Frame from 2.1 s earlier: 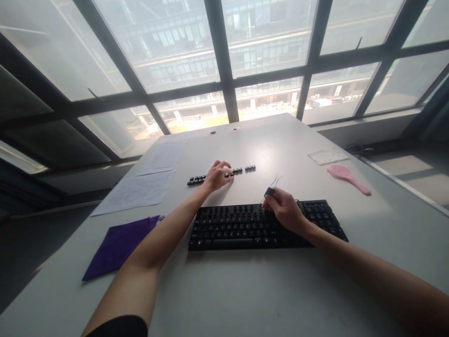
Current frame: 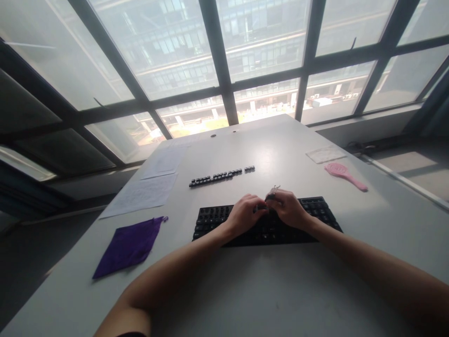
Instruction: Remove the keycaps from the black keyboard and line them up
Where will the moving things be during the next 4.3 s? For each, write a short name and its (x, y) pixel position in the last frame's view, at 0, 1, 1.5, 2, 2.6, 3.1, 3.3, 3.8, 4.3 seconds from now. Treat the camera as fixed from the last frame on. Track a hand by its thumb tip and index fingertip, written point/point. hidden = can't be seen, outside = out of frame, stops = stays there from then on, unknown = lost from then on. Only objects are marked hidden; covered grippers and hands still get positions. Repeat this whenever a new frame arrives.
wire keycap puller: (270, 197) (272, 189) (272, 189) (271, 189) (293, 174) (298, 177) stops
black keycap: (266, 209) (239, 182) (234, 177) stops
black keycap: hidden hidden hidden hidden hidden hidden (279, 210) (253, 180) (242, 177)
left hand: (267, 212)/(267, 207) (242, 183)/(242, 180) (239, 178)/(237, 178) (237, 177)/(235, 176) (271, 204)/(271, 200) (280, 214)/(280, 209) (280, 211)/(280, 210) (255, 181)/(255, 182) (241, 177)/(242, 177)
right hand: (269, 200)/(269, 205) (268, 192)/(270, 200) (267, 193)/(269, 201) (268, 194)/(269, 201) (287, 174)/(285, 181) (292, 179)/(292, 187) stops

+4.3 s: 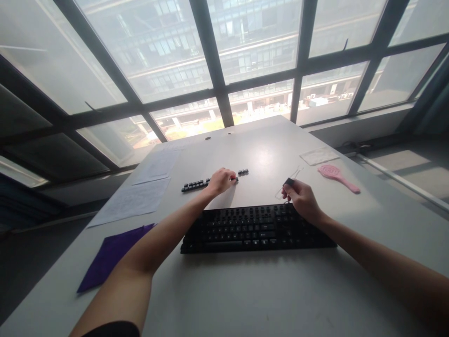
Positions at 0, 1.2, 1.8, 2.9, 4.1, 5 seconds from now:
wire keycap puller: (290, 182) (290, 184) (281, 198) (285, 193) (288, 188) (293, 184)
black keycap: hidden hidden (280, 211) (277, 205) (242, 177) (241, 176)
left hand: (234, 181)/(236, 181) (264, 202)/(263, 207) (272, 206)/(275, 208) (281, 210)/(280, 203) (243, 179)/(244, 179) (252, 178)/(253, 181)
right hand: (283, 184)/(284, 192) (284, 186)/(284, 192) (280, 202)/(282, 208) (282, 198)/(283, 204) (283, 192)/(285, 201) (287, 188)/(288, 194)

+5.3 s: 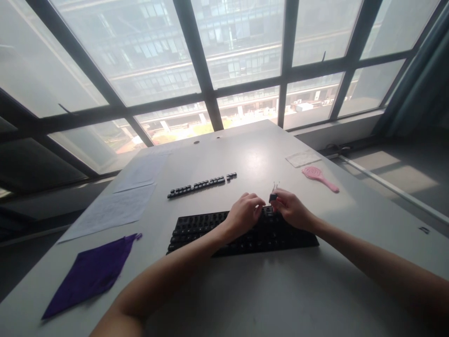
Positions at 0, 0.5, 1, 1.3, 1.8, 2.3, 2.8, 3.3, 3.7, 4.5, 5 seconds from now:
wire keycap puller: (273, 198) (270, 205) (251, 208) (249, 206) (254, 202) (257, 195) (258, 191) (256, 193) stops
black keyboard: (243, 231) (243, 231) (224, 241) stops
black keycap: hidden hidden hidden hidden (250, 214) (252, 213) (237, 191) (233, 181) stops
left hand: (262, 207)/(267, 208) (264, 210)/(269, 215) (247, 220)/(253, 217) (254, 220)/(250, 217) (255, 217)/(252, 213) (255, 219)/(257, 209) (239, 192)/(239, 189) (235, 182)/(237, 182) (234, 178)/(236, 179) (233, 179)/(234, 178) (246, 193)/(250, 192)
right hand: (272, 201)/(275, 206) (271, 209)/(272, 215) (252, 210)/(253, 216) (250, 211)/(252, 216) (253, 205)/(253, 211) (253, 199)/(257, 205) (253, 195)/(257, 203) (253, 196)/(256, 204) (253, 198)/(255, 206) (252, 199)/(255, 206) (257, 199)/(257, 203)

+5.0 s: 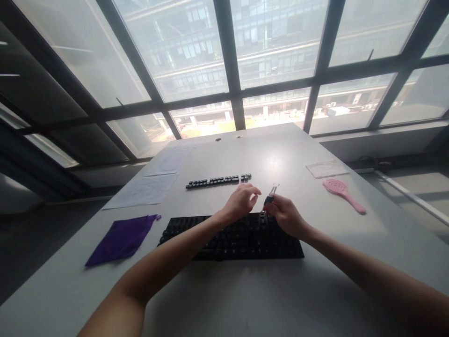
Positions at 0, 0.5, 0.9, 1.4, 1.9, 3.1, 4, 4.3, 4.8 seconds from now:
wire keycap puller: (269, 199) (266, 205) (261, 213) (269, 206) (268, 203) (267, 204) (267, 203) (275, 192) (282, 197)
black keycap: hidden (263, 218) (264, 218) (265, 218) (261, 215) (252, 184) (249, 178) stops
left hand: (257, 196)/(262, 195) (256, 214)/(262, 217) (255, 216)/(259, 221) (266, 223)/(265, 219) (266, 220)/(262, 212) (253, 187)/(256, 185) (251, 178)/(251, 177) (257, 185)/(260, 186) (267, 214)/(271, 217)
right hand: (267, 204)/(266, 208) (265, 210)/(267, 216) (263, 215)/(267, 222) (267, 210)/(267, 216) (266, 207)/(266, 212) (265, 208)/(266, 214) (265, 208)/(266, 213) (272, 195)/(271, 199) (278, 202)/(276, 205)

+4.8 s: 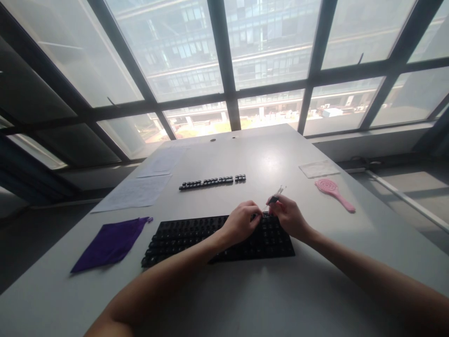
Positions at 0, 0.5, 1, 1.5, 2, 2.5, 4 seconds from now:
wire keycap puller: (274, 198) (263, 211) (268, 210) (271, 207) (273, 201) (275, 200) (279, 201)
black keycap: hidden hidden (265, 221) (264, 219) (268, 215) (250, 187) hidden
left hand: (260, 216)/(263, 219) (258, 215)/(260, 218) (266, 227)/(264, 222) (266, 221)/(266, 218) (268, 222)/(271, 216) (253, 188)/(254, 185) (252, 184)/(254, 187)
right hand: (270, 204)/(268, 207) (264, 214)/(263, 219) (266, 214)/(266, 219) (268, 211)/(268, 216) (270, 206)/(271, 211) (271, 204)/(272, 211) (276, 204)/(276, 210)

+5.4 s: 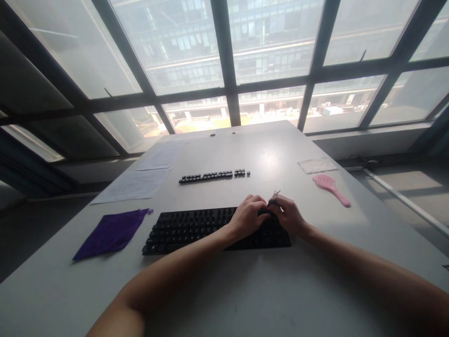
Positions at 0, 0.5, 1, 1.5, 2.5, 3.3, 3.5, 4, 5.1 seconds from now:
wire keycap puller: (272, 202) (274, 198) (276, 193) (277, 191) (276, 192) (275, 193) (275, 193) (275, 193) (280, 191)
black keycap: (268, 213) (269, 209) (270, 206) (254, 180) (252, 175) stops
left hand: (270, 217)/(270, 212) (269, 212)/(271, 209) (270, 212)/(273, 207) (256, 180)/(255, 178) (253, 174)/(252, 174) (252, 174)/(253, 167) stops
right hand: (270, 204)/(270, 210) (273, 200)/(272, 206) (273, 197)/(275, 202) (273, 195)/(274, 202) (273, 196)/(272, 203) (272, 197)/(272, 204) (272, 197)/(272, 204) (272, 197)/(271, 204) (276, 194)/(275, 200)

